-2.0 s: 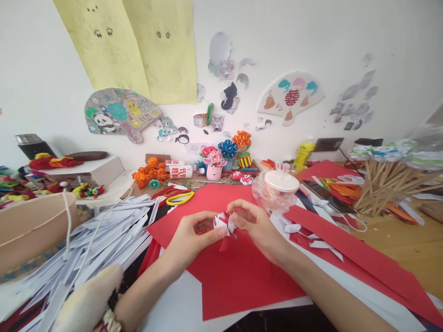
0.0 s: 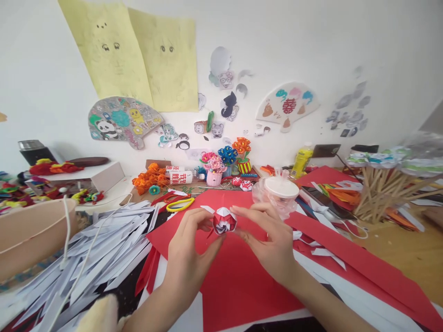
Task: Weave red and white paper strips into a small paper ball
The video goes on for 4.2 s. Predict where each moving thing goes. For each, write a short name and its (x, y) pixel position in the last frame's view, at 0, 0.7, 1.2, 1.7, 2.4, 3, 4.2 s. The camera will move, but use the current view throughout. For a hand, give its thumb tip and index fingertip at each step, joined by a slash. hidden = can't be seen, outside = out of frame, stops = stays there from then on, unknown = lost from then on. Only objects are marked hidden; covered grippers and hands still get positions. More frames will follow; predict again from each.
red and white woven paper ball: (224, 221) (225, 227) (224, 223) (223, 227) (226, 234) (225, 231) (218, 224)
left hand: (217, 233)/(216, 219) (220, 232)/(221, 215) (224, 226)/(222, 217) (224, 229)/(224, 241) (223, 234)/(222, 249) (232, 235)/(232, 243) (221, 240)/(219, 247)
right hand: (236, 224)/(232, 207) (234, 223)/(224, 226) (227, 236)/(226, 211) (228, 229)/(230, 223) (227, 236)/(237, 239) (229, 230)/(234, 230) (222, 245)/(220, 247)

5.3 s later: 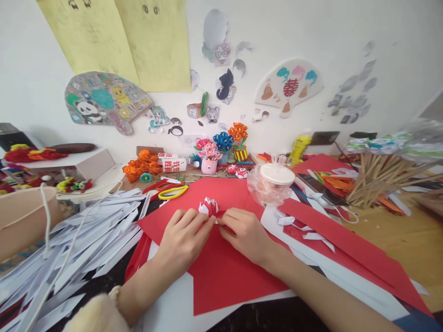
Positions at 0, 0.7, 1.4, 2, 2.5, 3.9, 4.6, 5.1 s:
left hand: (208, 224)/(215, 221) (211, 223)/(214, 224) (211, 223)/(214, 224) (210, 222)/(213, 225) (207, 221)/(202, 230) (205, 223)/(209, 225) stops
right hand: (221, 222)/(222, 232) (221, 224)/(222, 233) (219, 222)/(214, 224) (219, 222)/(217, 225) (214, 224)/(219, 229) (218, 221)/(221, 229) (216, 220)/(214, 225) (218, 218)/(215, 226)

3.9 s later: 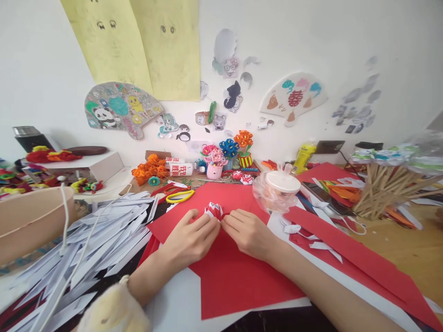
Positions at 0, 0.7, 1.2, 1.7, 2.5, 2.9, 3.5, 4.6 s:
red and white woven paper ball: (214, 212) (215, 213) (218, 216) (221, 226) (220, 216) (216, 223) (226, 221) (227, 226)
left hand: (213, 227)/(216, 229) (213, 223)/(216, 229) (216, 222)/(217, 227) (224, 225)/(220, 232) (222, 216)/(220, 227) (217, 212)/(216, 223) (224, 224)/(224, 232) (210, 219)/(207, 231)
right hand: (226, 225)/(228, 234) (223, 224)/(221, 230) (225, 223)/(222, 230) (227, 223)/(230, 234) (228, 225)/(225, 227) (228, 227)/(224, 228) (241, 199)/(217, 206) (222, 230)/(221, 213)

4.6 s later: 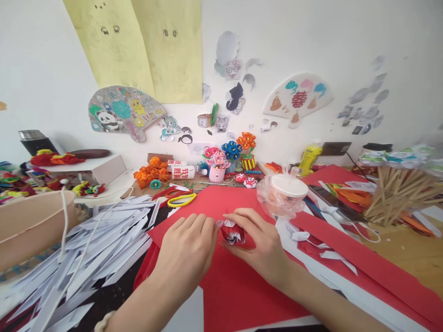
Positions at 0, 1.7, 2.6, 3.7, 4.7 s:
red and white woven paper ball: (232, 232) (234, 251) (239, 243) (239, 243) (233, 228)
right hand: (226, 237)/(225, 218) (240, 291)/(214, 217) (242, 265)/(221, 238) (236, 251)/(221, 232) (229, 248)/(236, 198)

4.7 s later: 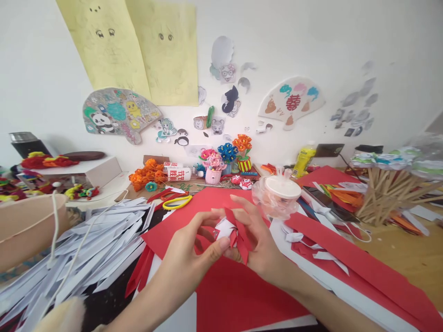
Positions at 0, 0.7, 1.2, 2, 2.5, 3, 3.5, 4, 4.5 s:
red and white woven paper ball: (226, 231) (213, 227) (215, 239) (218, 247) (220, 251) (216, 231) (224, 234) (223, 233) (218, 225)
left hand: (228, 236)/(223, 222) (217, 234)/(220, 217) (220, 244)/(222, 237) (221, 247)/(223, 244) (228, 259)/(229, 249) (222, 246)/(217, 218) (219, 248)/(221, 225) (220, 245)/(225, 219) (213, 233)/(211, 210)
right hand: (222, 252)/(228, 201) (224, 230)/(221, 211) (222, 240)/(218, 235) (226, 241)/(233, 249) (222, 246)/(228, 248) (219, 249)/(218, 216) (228, 241)/(226, 222) (226, 244)/(226, 222) (243, 217)/(226, 205)

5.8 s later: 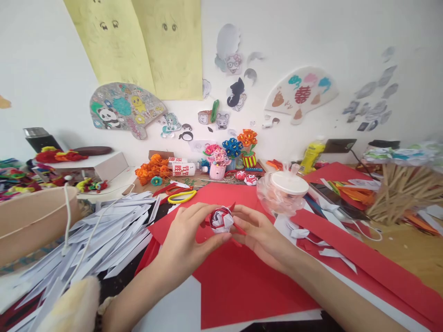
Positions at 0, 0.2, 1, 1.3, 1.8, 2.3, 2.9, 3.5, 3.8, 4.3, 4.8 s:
red and white woven paper ball: (221, 220) (221, 221) (226, 228) (225, 228) (225, 235) (227, 234) (229, 232) (223, 230) (222, 230) (223, 230) (221, 234)
left hand: (228, 234)/(224, 213) (226, 231)/(224, 218) (229, 239)/(233, 218) (229, 239)/(235, 218) (229, 243)/(236, 220) (226, 242)/(240, 221) (230, 243)/(235, 217) (226, 238)/(232, 211) (231, 243)/(233, 211) (228, 239)/(228, 209) (225, 237)/(227, 208)
right hand: (234, 220)/(227, 212) (234, 220)/(224, 215) (231, 234)/(224, 220) (233, 235)/(224, 217) (237, 234)/(225, 222) (235, 232)/(226, 209) (231, 255)/(226, 210) (235, 235)/(224, 209) (230, 237)/(221, 213) (234, 234)/(219, 213) (234, 237)/(230, 228)

